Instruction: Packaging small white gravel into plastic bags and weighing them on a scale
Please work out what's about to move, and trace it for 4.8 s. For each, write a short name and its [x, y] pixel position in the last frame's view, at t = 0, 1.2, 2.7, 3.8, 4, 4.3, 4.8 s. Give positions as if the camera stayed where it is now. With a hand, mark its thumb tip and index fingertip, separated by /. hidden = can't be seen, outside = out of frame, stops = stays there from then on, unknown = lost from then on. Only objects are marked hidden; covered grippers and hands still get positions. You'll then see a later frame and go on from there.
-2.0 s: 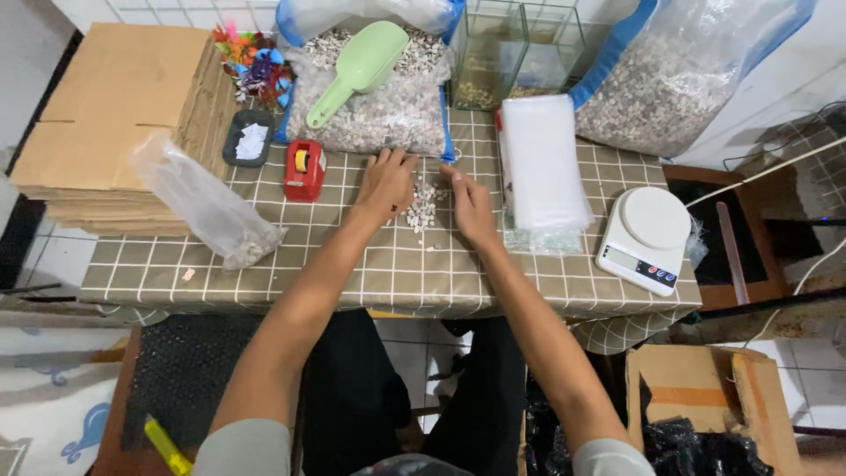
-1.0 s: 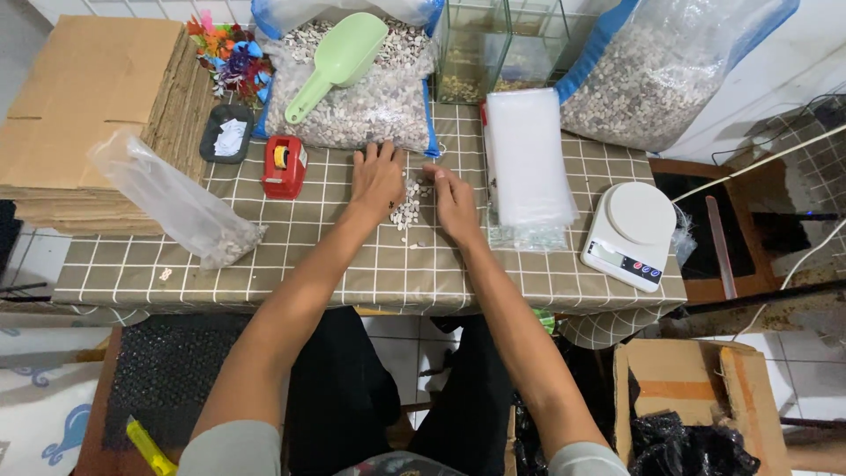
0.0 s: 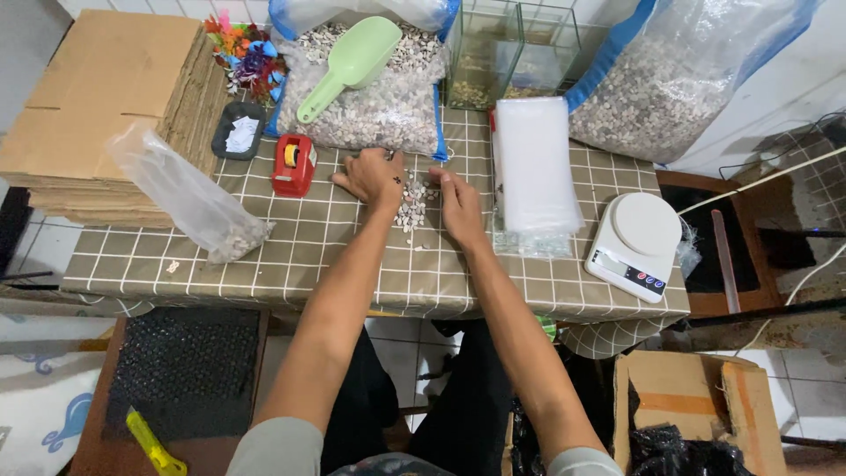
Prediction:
small pile of loose white gravel: [414, 206] [417, 210] [393, 239] [391, 236] hidden hidden hidden
left hand: [396, 153]/[392, 161] [412, 201]/[421, 184] [375, 200]/[391, 174] [348, 187]/[362, 175] [352, 187]/[365, 180] [357, 189]/[369, 186] [370, 197]/[376, 189]
right hand: [448, 173]/[429, 168] [460, 188]/[445, 179] [390, 258]/[404, 199] [383, 232]/[400, 214] [396, 218]/[405, 211] [397, 220]/[408, 211] [401, 214]/[411, 214]

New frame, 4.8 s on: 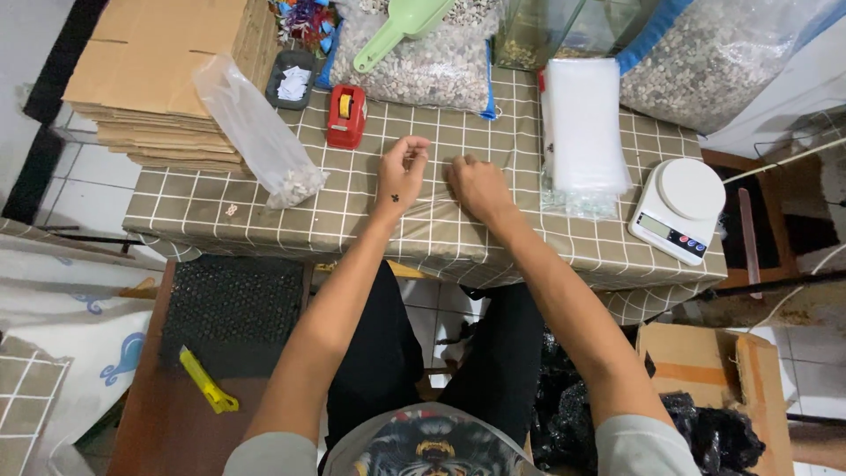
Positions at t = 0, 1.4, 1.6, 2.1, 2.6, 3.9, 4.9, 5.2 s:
clear plastic bag with a little gravel: [259, 134] [296, 78] [356, 86] [431, 155] [429, 145] [438, 152] [439, 141] [436, 145]
left hand: [423, 152]/[429, 144] outside/[256, 16] outside/[289, 22] [429, 85]/[434, 102] [417, 80]/[414, 99] [429, 100]/[441, 63] [415, 101]/[423, 48] [417, 100]/[422, 47]
right hand: [448, 172]/[457, 173] [510, 114]/[517, 137] [520, 111]/[522, 127] [472, 125]/[440, 104] [479, 132]/[467, 130] [450, 105]/[465, 104] [429, 38]/[455, 36] outside/[460, 28]

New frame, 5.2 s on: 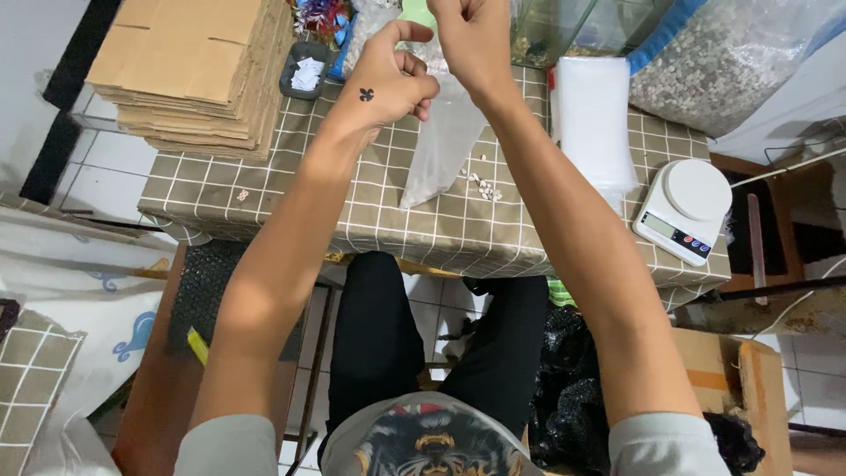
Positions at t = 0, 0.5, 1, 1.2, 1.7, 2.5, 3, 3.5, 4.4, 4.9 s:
clear plastic bag with a little gravel: [443, 139] [440, 141] [438, 146] [438, 146] [438, 140] [402, 136] [441, 138] stops
small pile of loose white gravel: [485, 188] [485, 188] [485, 188] [485, 188] [485, 188] hidden hidden [494, 172] hidden hidden
left hand: [425, 93]/[432, 42] [421, 88]/[427, 41] [416, 79]/[427, 42] [406, 85]/[426, 44] [404, 91]/[414, 43] [388, 79]/[400, 21] [416, 81]/[429, 31] [396, 89]/[381, 51] [374, 160]/[375, 144] [380, 162]/[378, 147]
right hand: outside/[469, 24] outside/[459, 49] [412, 21]/[436, 70] [410, 37]/[432, 63] [511, 59]/[515, 84] [473, 171]/[475, 169] [472, 179]/[471, 174] [475, 174]/[483, 154] [475, 185]/[492, 176] [482, 184]/[501, 178]

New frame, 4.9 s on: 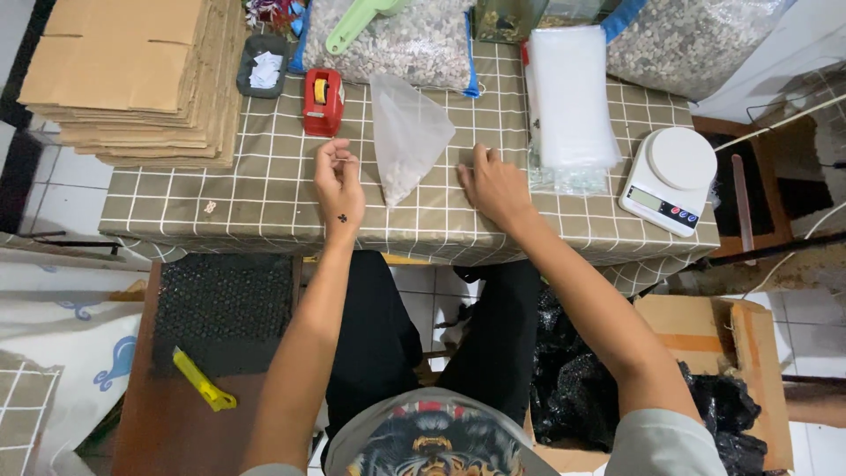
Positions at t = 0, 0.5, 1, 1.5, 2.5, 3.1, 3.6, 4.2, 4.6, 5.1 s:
clear plastic bag with a little gravel: [408, 136] [408, 136] [408, 136] [415, 142] [412, 136] [408, 132] [409, 130] [406, 138] [397, 138] [393, 92]
left hand: [351, 159]/[346, 143] [353, 161]/[350, 147] [347, 160]/[344, 143] [382, 126]/[392, 112] [390, 140]/[392, 126] [389, 154]/[401, 121] [381, 155]/[394, 123] [371, 156]/[384, 120] [357, 163]/[335, 107] [425, 184]/[372, 119]
right hand: [460, 172]/[479, 163] [478, 164]/[486, 167] [491, 116]/[487, 125] [419, 50]/[460, 98] [469, 84]/[456, 91] [481, 200]/[477, 200] [490, 198]/[482, 197] [473, 88]/[472, 76] [389, 81]/[395, 61] [426, 24]/[424, 29]

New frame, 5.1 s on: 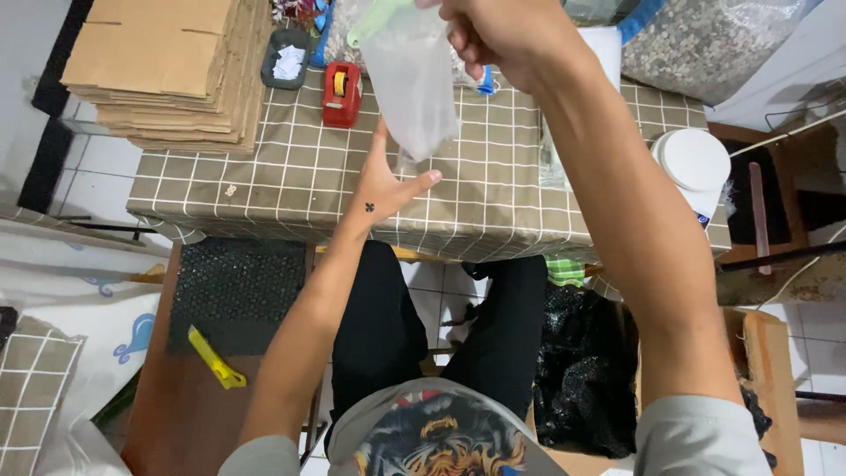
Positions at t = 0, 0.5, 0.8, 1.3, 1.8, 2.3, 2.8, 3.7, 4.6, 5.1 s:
clear plastic bag with a little gravel: [410, 82] [461, 99] [480, 94] [536, 102] [643, 154] [658, 162] [671, 179] outside outside outside
left hand: [437, 172]/[388, 109] [483, 202]/[483, 161] [488, 194]/[479, 196] [500, 148]/[493, 168] [579, 147]/[577, 155] [601, 157]/[601, 160] [606, 174]/[606, 178] [768, 169]/[767, 155] [657, 229]/[671, 215] [615, 179]/[634, 147]
right hand: [444, 13]/[442, 18] [518, 19]/outside [561, 91]/[561, 38] [548, 150]/[533, 178] [677, 151]/[658, 153] [795, 186]/[786, 183] [819, 160]/[819, 95] outside/[829, 187] outside outside

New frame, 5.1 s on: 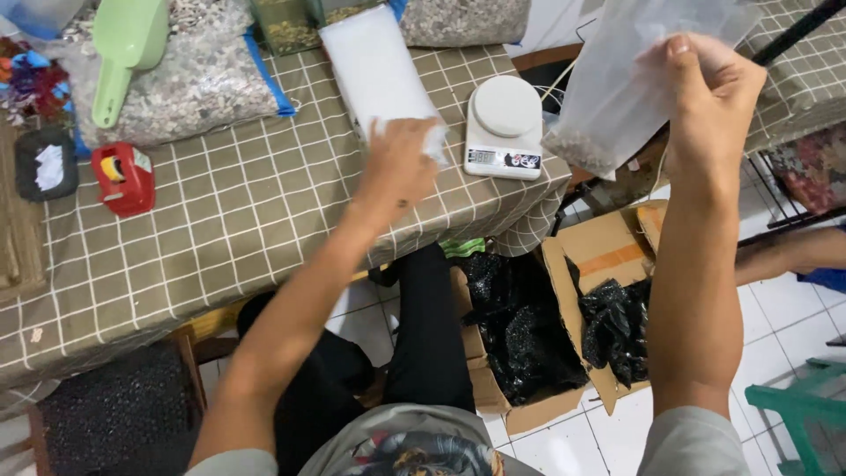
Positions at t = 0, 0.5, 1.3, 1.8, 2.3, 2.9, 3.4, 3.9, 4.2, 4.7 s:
clear plastic bag with a little gravel: [632, 82] [555, 53] [531, 54] [532, 53] [534, 51] [433, 51] [466, 109] [347, 71] [224, 94] [190, 83]
light green plastic scoop: [127, 46] [127, 46] [127, 46] [127, 46] [127, 46] [127, 46] [110, 36] [61, 224] [61, 224] hidden
left hand: [431, 159]/[435, 122] [277, 179]/[277, 174] [277, 184]/[278, 176] [276, 183]/[276, 177] [277, 183]/[278, 178] [146, 115]/[97, 88] [145, 87]/[121, 69] [245, 214]/[214, 150] [274, 236]/[282, 187] [238, 193]/[254, 148]
right hand: [674, 38]/[647, 56] outside/[597, 8] [572, 1]/[557, 19] [560, 34]/[542, 36] [535, 52]/[530, 48] [422, 79]/[424, 110] [473, 123]/[477, 130] [350, 108]/[359, 119] [201, 91]/[224, 120] [176, 71]/[196, 102]

